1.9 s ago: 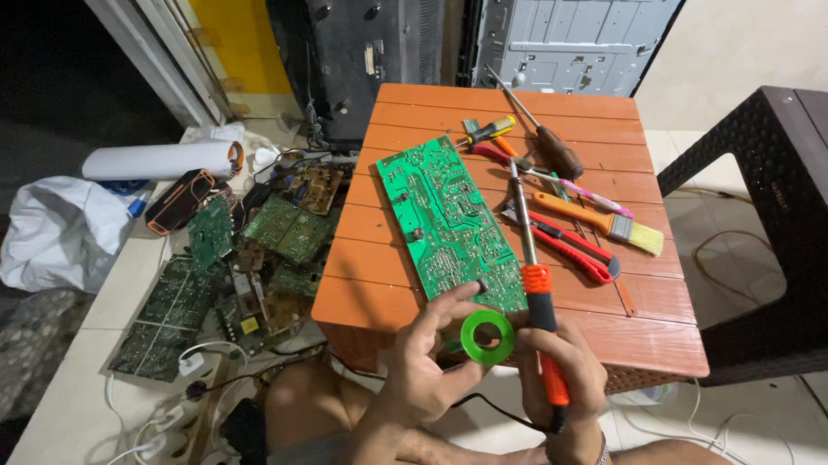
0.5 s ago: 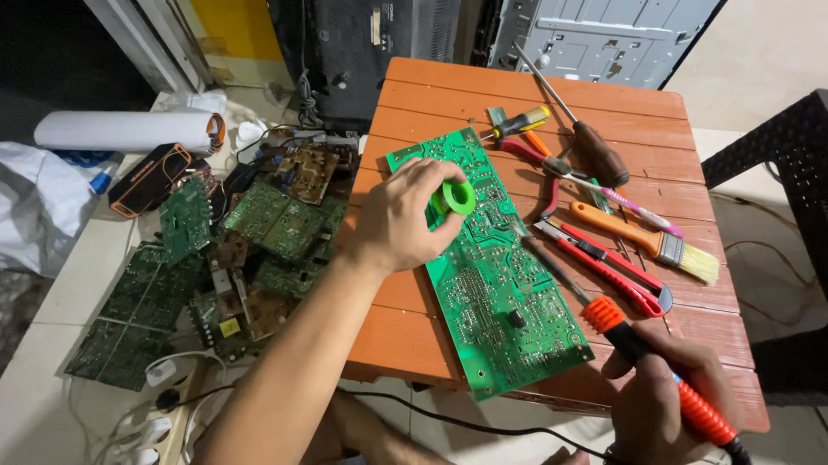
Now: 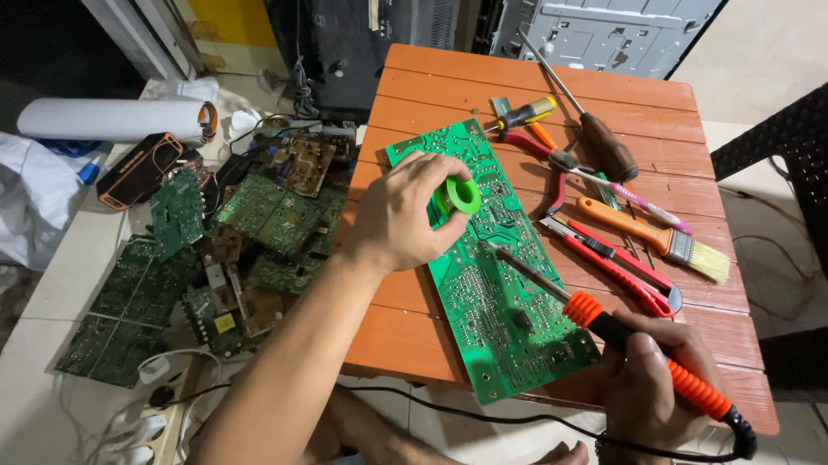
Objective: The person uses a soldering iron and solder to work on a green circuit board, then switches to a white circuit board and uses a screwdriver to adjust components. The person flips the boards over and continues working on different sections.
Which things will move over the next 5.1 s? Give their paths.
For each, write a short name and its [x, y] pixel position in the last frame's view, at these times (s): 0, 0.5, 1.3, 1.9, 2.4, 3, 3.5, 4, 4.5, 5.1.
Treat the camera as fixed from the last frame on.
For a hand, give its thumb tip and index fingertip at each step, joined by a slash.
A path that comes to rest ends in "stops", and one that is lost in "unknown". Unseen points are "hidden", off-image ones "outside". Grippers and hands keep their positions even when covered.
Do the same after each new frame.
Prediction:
circuit board with green and cream sides: [489, 258] [490, 257] [488, 256] [489, 257] [488, 257] [487, 257] [483, 259] [510, 221] [521, 207] [514, 212]
orange and black soldering iron: [596, 319] [597, 320] [598, 320] [601, 319] [596, 317] [602, 319] [582, 312] [635, 290] [659, 283] [648, 284]
green solder spool: [461, 195] [464, 197] [469, 202] [465, 192] [467, 200] [453, 182] [421, 161] [378, 134] [425, 201] hidden
left hand: [464, 207]/[464, 182] [465, 208]/[466, 186] [472, 212]/[471, 190] [470, 204]/[467, 182] [469, 210]/[470, 189] [460, 192]/[454, 171] [430, 165]/[417, 147] [393, 140]/[369, 124] [448, 218]/[428, 169] [458, 243]/[445, 240]
right hand: [638, 346]/[622, 319] [636, 342]/[622, 322] [640, 340]/[625, 326] [644, 342]/[626, 319] [642, 336]/[624, 319] [645, 341]/[625, 318] [586, 366]/[568, 334] [577, 344]/[625, 312] [599, 332]/[654, 299] [579, 335]/[641, 300]

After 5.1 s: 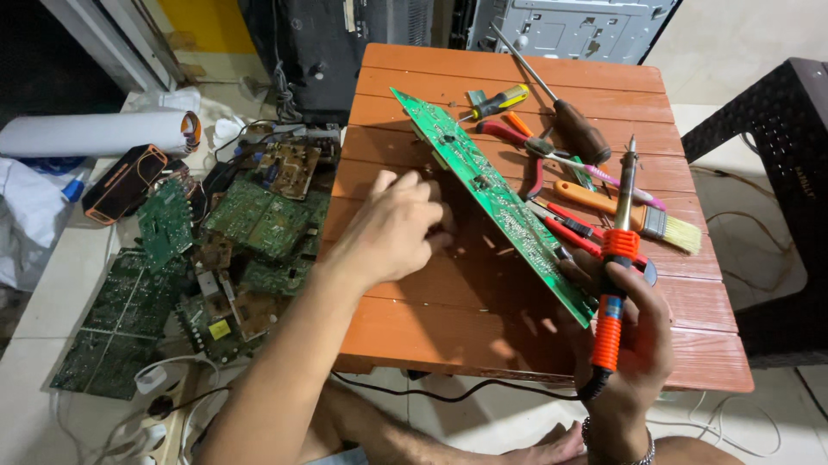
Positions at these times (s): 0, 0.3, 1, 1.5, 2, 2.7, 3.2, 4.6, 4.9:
circuit board with green and cream sides: [492, 200] [479, 224] [484, 226] [475, 224] stops
orange and black soldering iron: [618, 260] [566, 269] [602, 286] [593, 285] [579, 284] [576, 283] [576, 282] [581, 278] [583, 278]
left hand: [441, 235]/[429, 232] [448, 175]/[439, 173] [469, 188]/[465, 185] [478, 201]/[477, 195] [473, 205]/[477, 197] [473, 207]/[473, 204] stops
right hand: [559, 313]/[613, 275] [544, 321]/[539, 285] [633, 340]/[617, 291] [640, 319]/[613, 286] [628, 312]/[599, 282] [629, 310]/[595, 280] [629, 307]/[596, 277] [639, 299]/[601, 275] [644, 301]/[605, 276]

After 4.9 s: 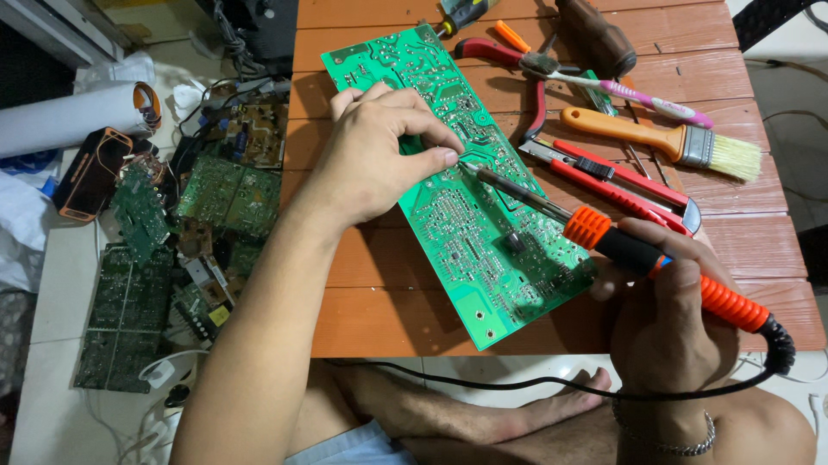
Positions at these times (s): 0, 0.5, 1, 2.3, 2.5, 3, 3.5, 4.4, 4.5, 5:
circuit board with green and cream sides: [458, 182] [458, 181] [460, 181] [459, 184] [448, 189] [475, 180] [492, 187] [481, 187] [478, 185] [470, 181]
orange and black soldering iron: [602, 235] [601, 237] [619, 238] [622, 234] [564, 254] [625, 249] [623, 276] [609, 286] [607, 286] [596, 288]
left hand: [459, 159]/[459, 153] [458, 159]/[460, 153] [459, 159]/[461, 153] [447, 114]/[451, 108] [393, 75]/[399, 74] [419, 102]/[365, 56] [434, 118]/[376, 69] [430, 120]/[371, 75] [426, 119]/[367, 75] [425, 116]/[367, 81]
right hand: [686, 264]/[631, 227] [687, 265]/[625, 227] [717, 276]/[656, 239] [641, 307]/[628, 259] [534, 352]/[550, 286] [664, 312]/[654, 251] [655, 303]/[647, 276] [662, 311]/[634, 283] [656, 311]/[632, 284] [647, 314]/[625, 284]

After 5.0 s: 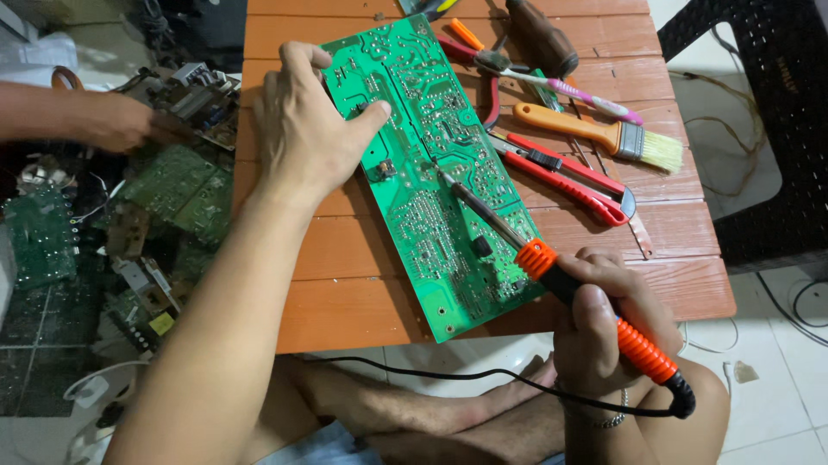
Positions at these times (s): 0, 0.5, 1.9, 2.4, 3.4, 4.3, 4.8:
circuit board with green and cream sides: [428, 173] [423, 172] [432, 171] [432, 172] [442, 144] [489, 126] [464, 157]
orange and black soldering iron: [547, 269] [545, 264] [536, 264] [536, 261] [552, 209] [650, 202] [606, 213]
left hand: [383, 108]/[323, 70] [379, 107]/[322, 66] [403, 112]/[330, 58] [402, 110]/[330, 59] [264, 15]/[276, 23] [447, 144]/[471, 134] [368, 161]/[324, 71]
right hand: [592, 290]/[572, 264] [589, 287]/[565, 261] [573, 283]/[549, 262] [572, 277]/[549, 254] [511, 270]/[532, 231] [596, 266]/[648, 203] [514, 305]/[591, 221]

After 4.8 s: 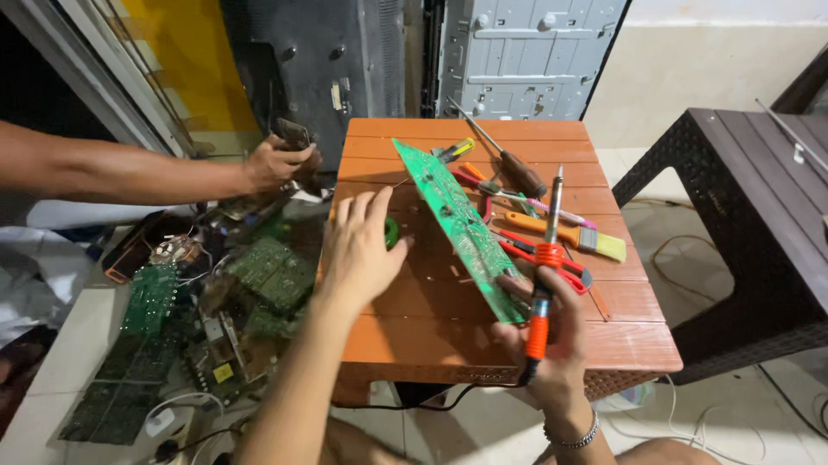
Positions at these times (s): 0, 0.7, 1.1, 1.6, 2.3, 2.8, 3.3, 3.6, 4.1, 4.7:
circuit board with green and cream sides: [463, 232] [484, 226] [523, 223] [518, 228] [512, 220] [507, 215] [497, 222] [494, 222] [457, 245] [450, 270]
orange and black soldering iron: [547, 267] [594, 264] [641, 249] [630, 251] [616, 256] [611, 255] [602, 254] [595, 261] [573, 282] [655, 337]
green solder spool: [388, 232] [371, 261] stops
left hand: [406, 241]/[387, 188] [388, 267]/[369, 237] [392, 272]/[373, 244] [391, 273]/[374, 245] [449, 271]/[444, 264] [495, 306]/[489, 291] [493, 282]/[490, 280] [502, 285]/[493, 287] [497, 279]/[502, 287] [461, 319]/[463, 309]
right hand: [495, 328]/[540, 272] [551, 304]/[587, 276] [607, 271]/[645, 251] [579, 276]/[634, 253] [561, 278]/[615, 260] [558, 280]/[608, 260] [553, 275]/[603, 256] [542, 284]/[590, 265] [511, 332]/[563, 297] [649, 388]/[670, 356]

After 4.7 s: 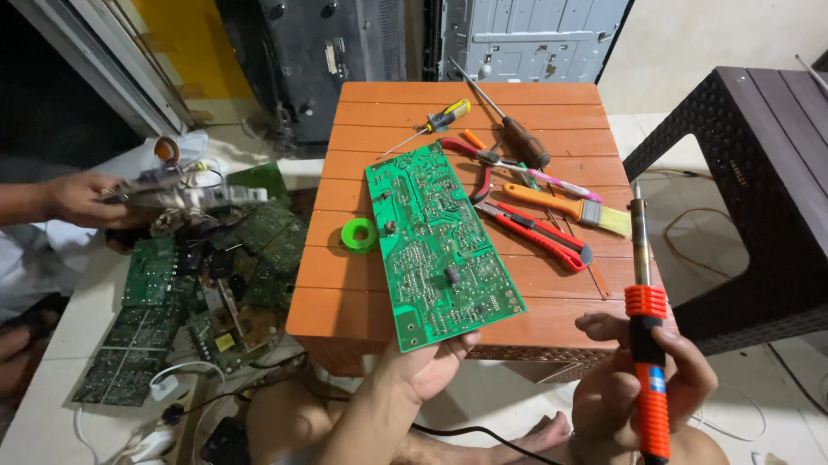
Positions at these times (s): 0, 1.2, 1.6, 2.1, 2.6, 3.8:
circuit board with green and cream sides: [442, 243] [529, 185] [523, 171] [484, 183] [446, 206] [446, 206]
orange and black soldering iron: [647, 318] [685, 223] [665, 194] [673, 206] [473, 219] [264, 245]
left hand: [451, 293]/[454, 282] [489, 221]/[498, 214] [480, 179]/[478, 153] [458, 163]/[456, 161] [455, 258]/[440, 286] [262, 255]/[232, 252]
right hand: [636, 371]/[662, 338] [656, 232]/[680, 235] [646, 198]/[664, 193] [628, 221]/[663, 207] [470, 263]/[457, 225] [592, 269]/[585, 250]

